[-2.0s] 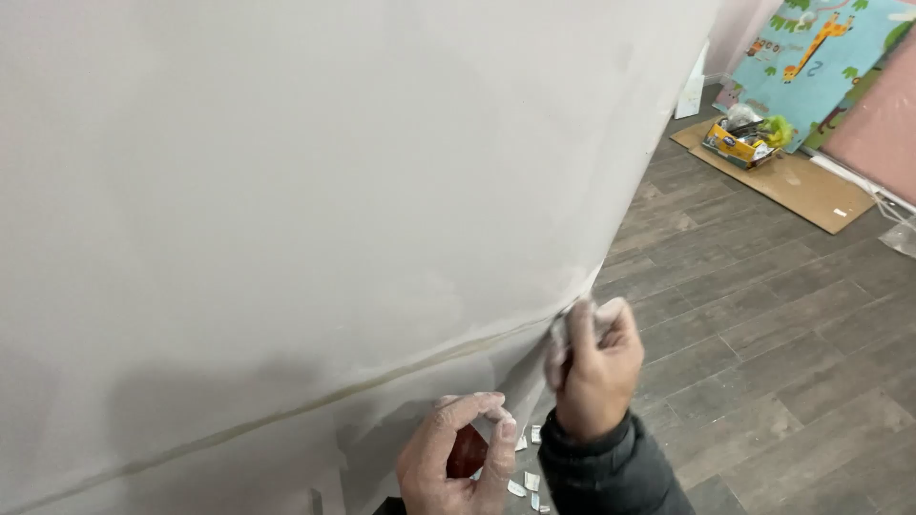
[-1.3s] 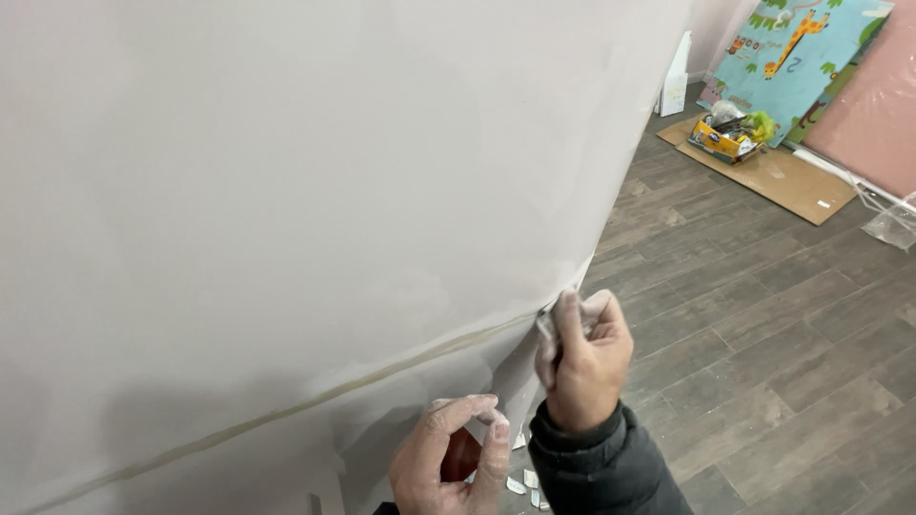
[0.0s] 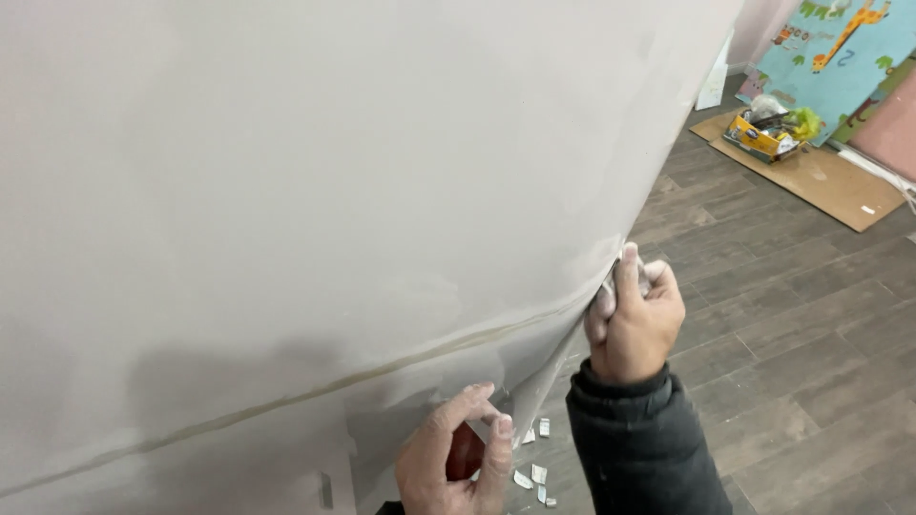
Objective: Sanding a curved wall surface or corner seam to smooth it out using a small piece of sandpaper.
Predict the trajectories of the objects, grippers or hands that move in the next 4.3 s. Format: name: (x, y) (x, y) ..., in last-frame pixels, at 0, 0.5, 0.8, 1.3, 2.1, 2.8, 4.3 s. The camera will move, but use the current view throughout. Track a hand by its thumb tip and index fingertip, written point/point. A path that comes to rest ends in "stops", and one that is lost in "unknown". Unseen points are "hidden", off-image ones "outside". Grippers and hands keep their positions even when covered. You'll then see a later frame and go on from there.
small folded grey sandpaper: (620, 278) (668, 279) (714, 264) (777, 266) (704, 293) (693, 378) (603, 371)
reddish-brown sandpaper piece: (464, 452) (549, 422) hidden hidden (677, 386) (660, 441) (581, 422)
left hand: (500, 419)/(492, 393) (578, 390)/(512, 352) (615, 322)/(526, 311) (588, 303)/(532, 296) (689, 340)/(631, 312) (716, 415)/(673, 369) (604, 373)/(600, 376)
right hand: (634, 247)/(637, 290) (685, 258)/(679, 282) (726, 246)/(722, 264) (782, 252)/(781, 266) (713, 290)/(709, 286) (671, 379)/(684, 363) (601, 365)/(599, 364)

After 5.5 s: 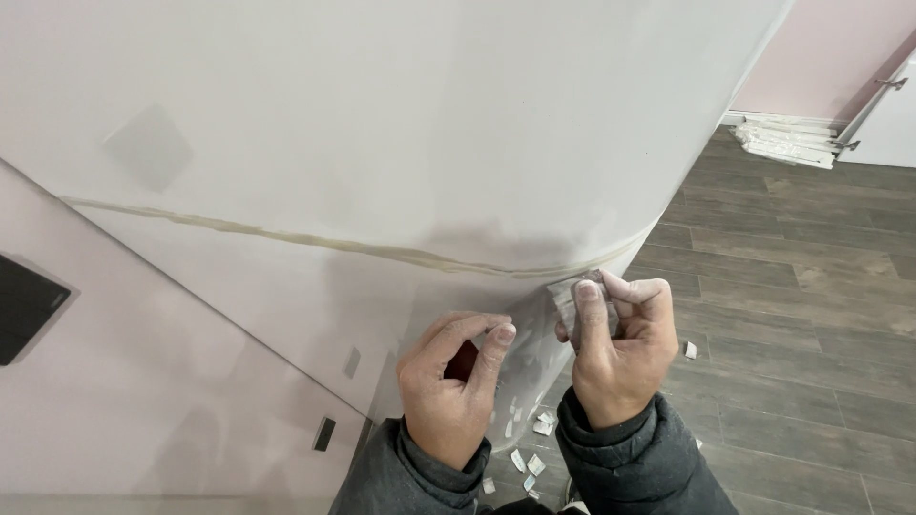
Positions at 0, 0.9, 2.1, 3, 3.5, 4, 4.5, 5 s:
small folded grey sandpaper: (575, 303) (603, 299) (632, 272) (562, 313) (571, 311) (582, 308) (574, 300) (580, 305)
reddish-brown sandpaper piece: (461, 362) (493, 323) (555, 305) (465, 292) (455, 284) (437, 295) (422, 307) (431, 310)
left hand: (508, 328)/(506, 328) (527, 282)/(522, 276) (579, 258)/(565, 252) (491, 248)/(489, 244) (493, 250)/(494, 240) (475, 257)/(483, 246) (460, 268)/(470, 261) (470, 276)/(479, 268)
right hand: (588, 288)/(605, 295) (611, 286)/(630, 290) (638, 259)/(654, 258) (559, 315)/(586, 308) (563, 303)/(588, 300) (583, 289)/(603, 294) (580, 284)/(593, 287) (577, 282)/(599, 272)

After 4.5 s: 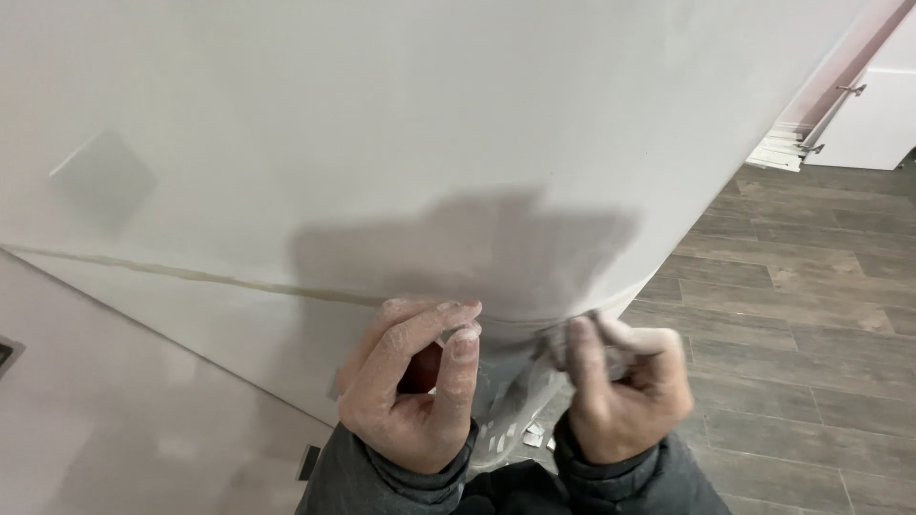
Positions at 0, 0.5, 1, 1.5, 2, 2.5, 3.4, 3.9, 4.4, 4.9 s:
small folded grey sandpaper: (578, 345) (585, 352) (591, 342) (600, 345) (575, 346) (589, 348) (578, 340) (573, 343) (576, 351) (589, 354)
reddish-brown sandpaper piece: (419, 372) (430, 376) (452, 371) (469, 375) (443, 382) (416, 417) (488, 405) (468, 366) (448, 360) (432, 372)
left hand: (461, 328)/(470, 316) (473, 337)/(481, 324) (493, 331)/(501, 317) (510, 334)/(515, 322) (484, 336)/(486, 324) (455, 373)/(463, 364) (512, 357)/(466, 327) (497, 321)/(451, 288) (486, 327)/(455, 287) (477, 350)/(445, 300)
right hand: (583, 327)/(598, 332) (581, 326)/(605, 316) (577, 330)/(604, 323) (584, 331)/(607, 332) (568, 337)/(591, 332) (569, 330)/(605, 329) (548, 337)/(576, 336) (545, 339)/(575, 343) (559, 329)/(591, 339) (573, 335)/(600, 339)

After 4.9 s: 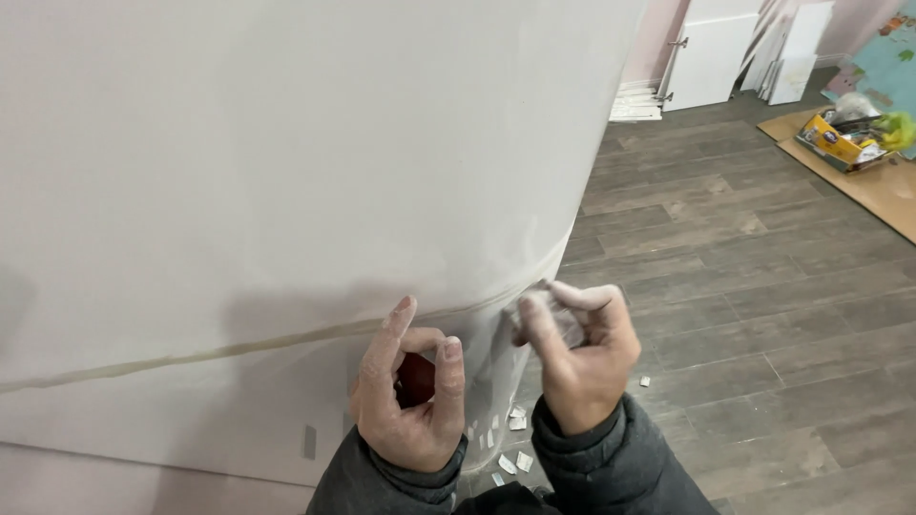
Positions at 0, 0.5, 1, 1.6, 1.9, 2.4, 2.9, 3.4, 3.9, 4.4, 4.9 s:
small folded grey sandpaper: (547, 315) (505, 330) (491, 331) (523, 319) (547, 291) (551, 285) (559, 280) (565, 276) (566, 256) (563, 260) (575, 247)
reddish-brown sandpaper piece: (415, 379) (412, 380) (420, 387) (474, 380) (514, 381) (530, 391) (503, 391) (510, 358) (538, 346) (546, 354) (535, 360)
left hand: (449, 344)/(406, 308) (447, 345)/(412, 306) (451, 345)/(417, 313) (492, 332)/(450, 310) (517, 332)/(475, 313) (528, 341)/(487, 328) (513, 341)/(469, 320) (511, 313)/(450, 296) (521, 305)/(468, 295) (525, 312)/(486, 288) (515, 321)/(480, 292)
right hand: (528, 304)/(551, 299) (490, 318)/(508, 308) (475, 321)/(498, 321) (497, 322)/(522, 310) (523, 294)/(541, 280) (527, 287)/(546, 274) (547, 262)/(561, 263) (546, 275)/(564, 259) (540, 248)/(550, 230) (530, 261)/(540, 242) (554, 237)/(566, 211)

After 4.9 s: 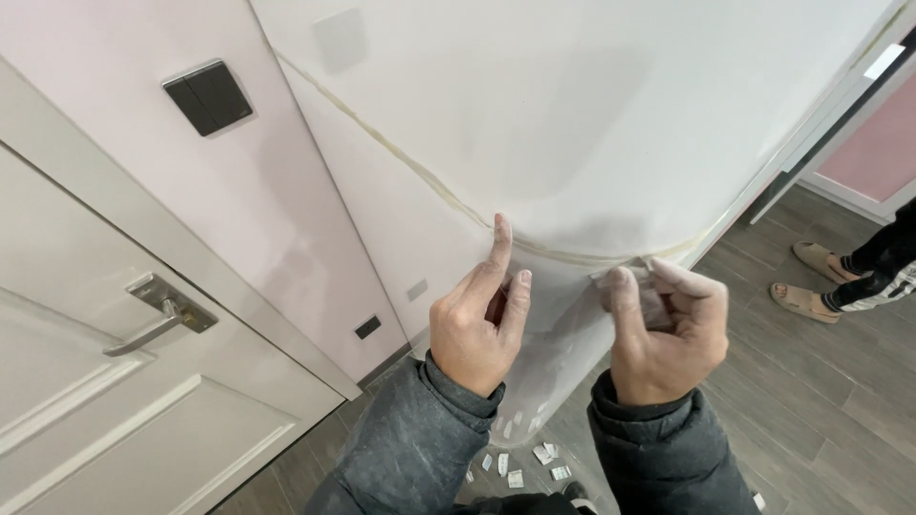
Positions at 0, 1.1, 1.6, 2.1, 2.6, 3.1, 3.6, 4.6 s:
small folded grey sandpaper: (633, 290) (588, 292) (599, 291) (602, 291) (543, 352) (549, 353) (524, 360) (552, 341)
reddish-brown sandpaper piece: (497, 306) (479, 314) (456, 328) (463, 343) (477, 365) (476, 373) (471, 370) (502, 324)
left hand: (517, 275)/(506, 222) (504, 287)/(495, 233) (487, 303)/(477, 259) (498, 320)/(491, 278) (525, 351)/(531, 336) (531, 368)/(532, 347) (522, 351)/(521, 339) (556, 325)/(543, 298)
right hand: (621, 263)/(659, 257) (569, 252)/(591, 253) (581, 262)/(597, 265) (614, 260)/(630, 274) (541, 353)/(558, 350) (546, 357)/(571, 324) (535, 370)/(547, 331) (563, 337)/(560, 321)

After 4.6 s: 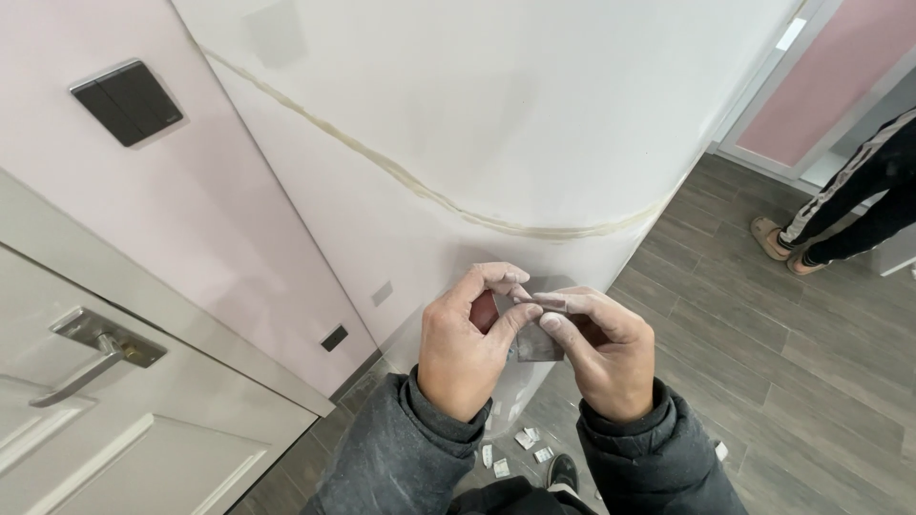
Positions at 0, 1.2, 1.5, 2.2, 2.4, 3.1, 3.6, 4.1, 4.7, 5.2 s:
small folded grey sandpaper: (535, 322) (559, 276) (571, 275) (558, 279) (546, 281) (574, 275) (604, 266) (601, 258) (566, 266) (586, 261)
reddish-brown sandpaper piece: (484, 312) (453, 327) (463, 320) (462, 325) (460, 326) (457, 329) (462, 331) (467, 332) (461, 329) (449, 330)
left hand: (537, 305)/(522, 280) (496, 303)/(493, 292) (504, 294)/(501, 284) (502, 300)/(499, 289) (501, 300)/(495, 291) (496, 306)/(496, 296) (501, 307)/(500, 300) (508, 308)/(507, 302) (502, 308)/(501, 301) (488, 303)/(488, 296)
right hand: (545, 316)/(539, 301) (579, 242)/(573, 276) (588, 242)/(576, 263) (568, 248)/(561, 256) (555, 247)/(550, 268) (589, 240)/(581, 258) (609, 235)/(600, 249) (618, 223)/(610, 253) (580, 235)/(567, 267) (604, 227)/(598, 270)

